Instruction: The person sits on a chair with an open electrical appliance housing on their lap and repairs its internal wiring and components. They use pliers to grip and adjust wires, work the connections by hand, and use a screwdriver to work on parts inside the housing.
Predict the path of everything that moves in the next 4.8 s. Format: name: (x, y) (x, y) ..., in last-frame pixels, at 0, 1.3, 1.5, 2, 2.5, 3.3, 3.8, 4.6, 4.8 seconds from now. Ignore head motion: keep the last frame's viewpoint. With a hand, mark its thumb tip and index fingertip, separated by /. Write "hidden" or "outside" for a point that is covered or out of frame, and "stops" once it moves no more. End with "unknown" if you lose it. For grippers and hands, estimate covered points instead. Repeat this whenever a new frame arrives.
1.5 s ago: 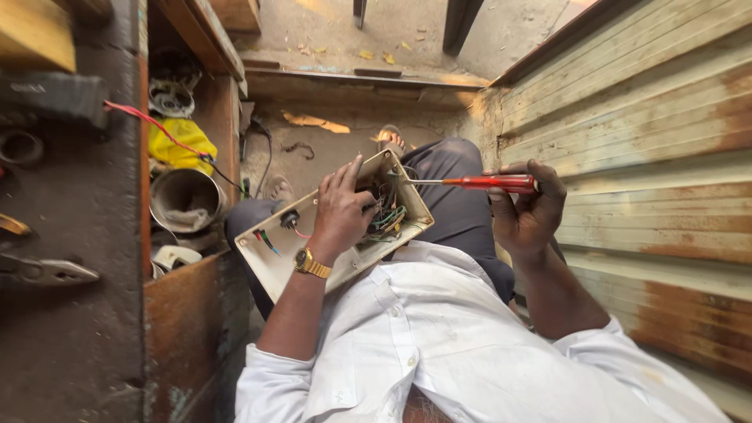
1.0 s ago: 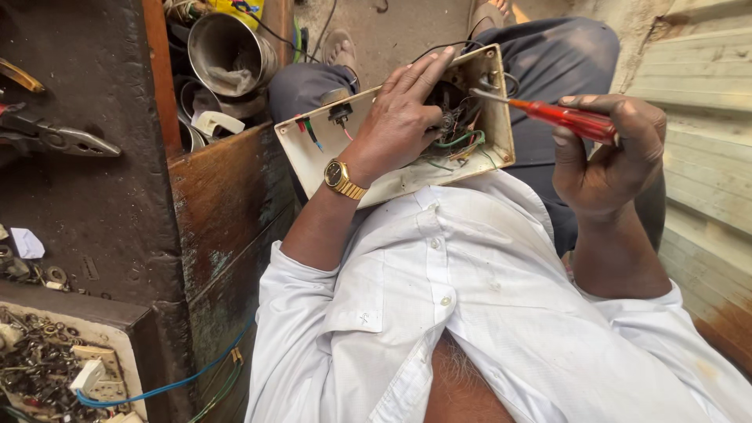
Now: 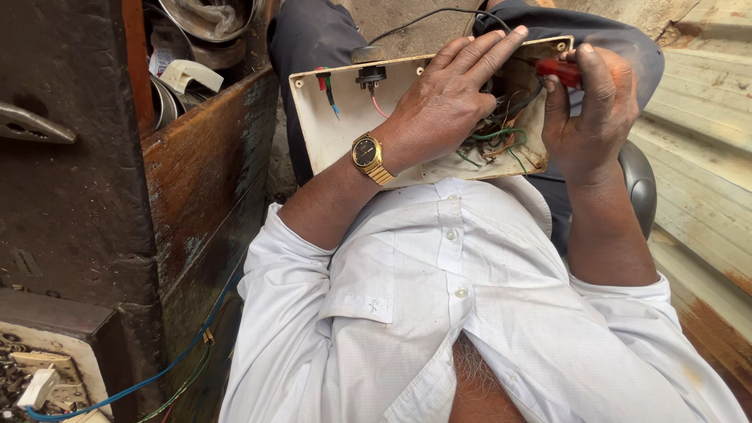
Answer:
red-handled screwdriver: (552, 68) (632, 142) (645, 135) (648, 84) (650, 65) (629, 82) (606, 77) (572, 85) (564, 86)
cream plastic appliance housing with wiring: (430, 113) (510, 168) (516, 162) (501, 125) (497, 114) (492, 125) (471, 123) (451, 125) (445, 125)
left hand: (485, 108)/(474, 116) (565, 169)/(555, 173) (572, 162)/(563, 166) (561, 121)/(552, 128) (560, 109)/(550, 115) (551, 124)/(543, 126) (528, 119)/(522, 121) (509, 121)/(498, 126) (503, 120)/(496, 124)
right hand: (552, 78)/(585, 48) (623, 144)/(666, 130) (632, 134)/(677, 125) (624, 82)/(671, 62) (643, 63)/(694, 26) (629, 87)/(672, 60) (626, 66)/(649, 44) (565, 85)/(604, 57) (557, 86)/(592, 57)

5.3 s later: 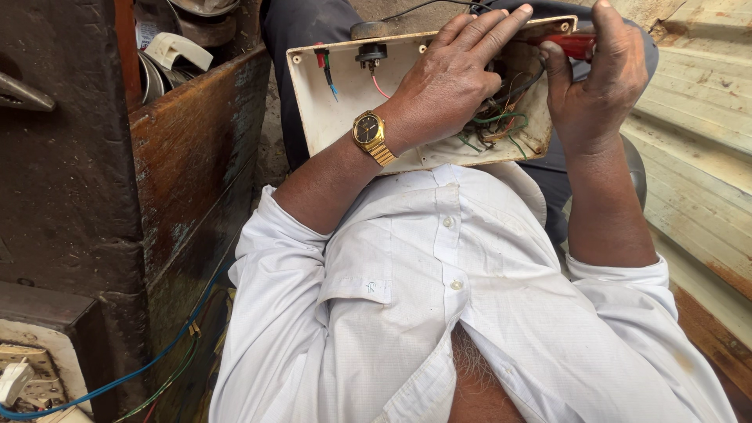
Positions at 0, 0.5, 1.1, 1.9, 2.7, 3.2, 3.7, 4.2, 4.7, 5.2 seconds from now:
red-handled screwdriver: (560, 43) (553, 47) (541, 53) (516, 43) (525, 33) (545, 38) (553, 57) (553, 56) (571, 25) outside
cream plastic appliance housing with wiring: (429, 94) (422, 103) (415, 105) (400, 95) (412, 85) (427, 88) (436, 100) (434, 100) (431, 82) (463, 40)
left hand: (491, 90)/(478, 97) (480, 95)/(472, 102) (471, 102)/(461, 106) (449, 73)/(478, 51) (473, 60)/(496, 38) (497, 61)/(521, 37) (508, 74)/(534, 46) (501, 75)/(529, 46) (477, 69)/(534, 17) (515, 30)/outside
right hand: (549, 52)/(602, 8) (554, 56)/(598, 16) (551, 57)/(585, 28) (531, 36)/(545, 4) (540, 9)/outside (559, 33)/(568, 23) (553, 52)/(573, 48) (556, 67)/(573, 47) (548, 31)/outside outside

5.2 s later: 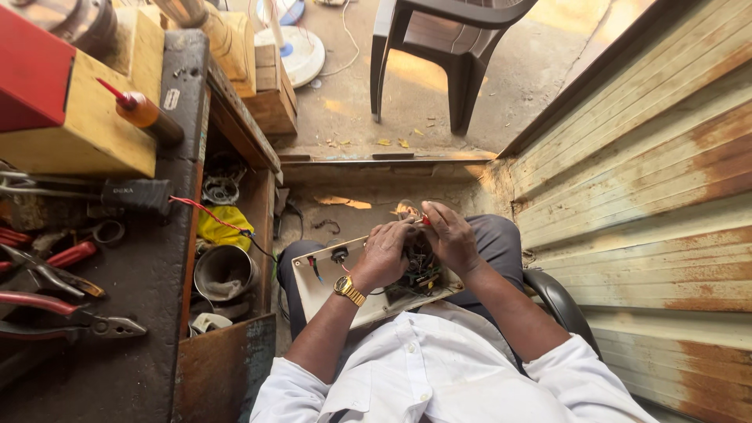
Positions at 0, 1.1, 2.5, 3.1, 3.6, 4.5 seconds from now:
red-handled screwdriver: (424, 221) (437, 214) (439, 218) (440, 218) (443, 213) (438, 208)
cream plastic appliance housing with wiring: (376, 274) (389, 253) (388, 254) (390, 255) (389, 249) (384, 244)
left hand: (403, 256)/(412, 222) (420, 234)/(429, 206) (422, 236)/(430, 209) (424, 235)/(430, 210) (421, 233)/(427, 206) (416, 227)/(423, 201)
right hand: (423, 227)/(425, 204) (439, 215)/(443, 191) (441, 215)/(447, 191) (442, 216)/(449, 191) (448, 214)/(450, 193) (440, 206)/(445, 201)

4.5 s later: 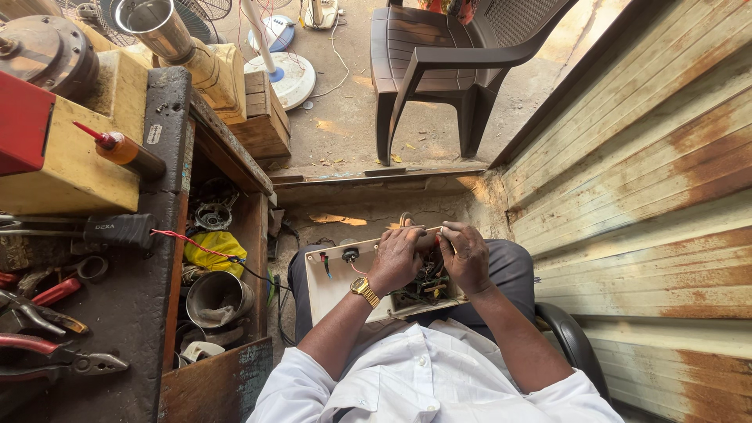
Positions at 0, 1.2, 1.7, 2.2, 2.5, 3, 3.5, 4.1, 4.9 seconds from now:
red-handled screwdriver: (437, 239) (440, 241) (439, 245) (438, 249) (438, 247) (434, 251) (438, 260) (432, 272) (439, 275)
cream plastic appliance housing with wiring: (384, 276) (386, 281) (386, 284) (384, 286) (384, 287) (382, 289) (382, 296) (380, 306) (381, 316)
left hand: (416, 258)/(422, 231) (417, 263)/(423, 236) (416, 265)/(421, 239) (415, 269)/(421, 244) (414, 270)/(420, 244) (412, 272)/(419, 246) (416, 277)/(422, 253) (419, 288)/(426, 259) (423, 295)/(429, 260)
right hand: (439, 236)/(444, 231) (441, 238)/(448, 232) (440, 240)/(447, 235) (439, 243)/(447, 239) (440, 244)/(448, 239) (434, 248)/(440, 243) (439, 252)/(446, 247) (431, 265)/(446, 261) (442, 265)/(450, 259)

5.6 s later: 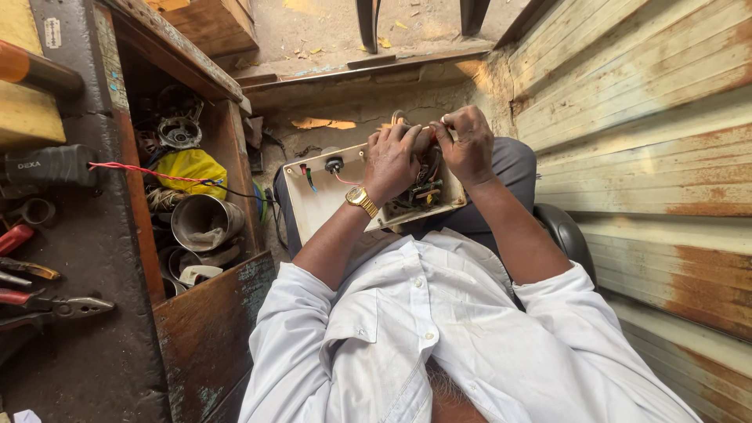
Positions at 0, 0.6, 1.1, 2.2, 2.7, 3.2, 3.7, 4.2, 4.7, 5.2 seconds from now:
left hand: (413, 160)/(418, 126) (417, 149)/(418, 125) (418, 139)/(417, 124) stops
right hand: (433, 121)/(446, 117) (426, 121)/(436, 115) (424, 124)/(433, 117) (423, 122)/(434, 118) (422, 122)/(432, 117) (420, 119)/(430, 114) (419, 123)/(426, 115) (419, 120)/(431, 115) (420, 119)/(432, 116) (415, 124)/(429, 120)

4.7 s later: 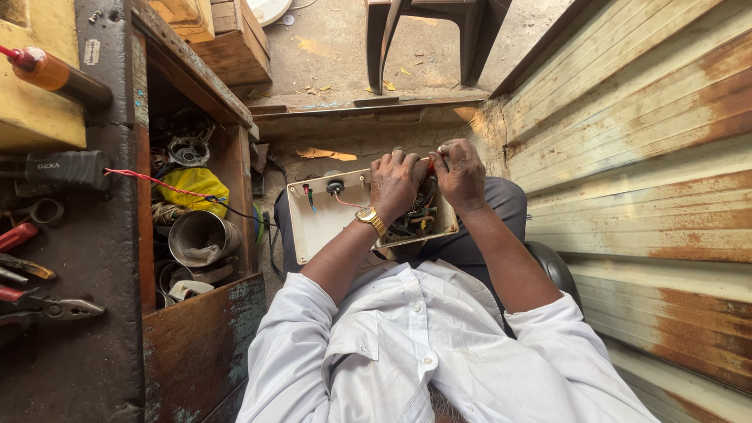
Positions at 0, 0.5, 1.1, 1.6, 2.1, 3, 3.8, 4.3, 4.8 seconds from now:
red-handled screwdriver: (430, 163) (427, 164) (428, 162) (431, 166) (438, 166) (437, 164) (467, 209) (475, 227) (473, 223)
cream plastic appliance housing with wiring: (371, 207) (370, 207) (370, 207) (370, 212) (371, 219) (375, 217) (396, 246) (400, 257) (397, 256)
left hand: (423, 167)/(419, 156) (423, 167)/(417, 156) (423, 167)/(418, 156) (421, 172)/(419, 155) (426, 174)/(420, 147) (424, 180)/(426, 158) (433, 204)/(446, 193) (440, 217)/(454, 206) (447, 217)/(456, 206)
right hand: (428, 147)/(439, 145) (423, 151)/(437, 149) (426, 149)/(439, 146) (428, 151)/(441, 148) (426, 159)/(439, 139) (431, 167)/(440, 137) (473, 213)/(487, 196) (481, 235)/(494, 221) (478, 229)/(484, 214)

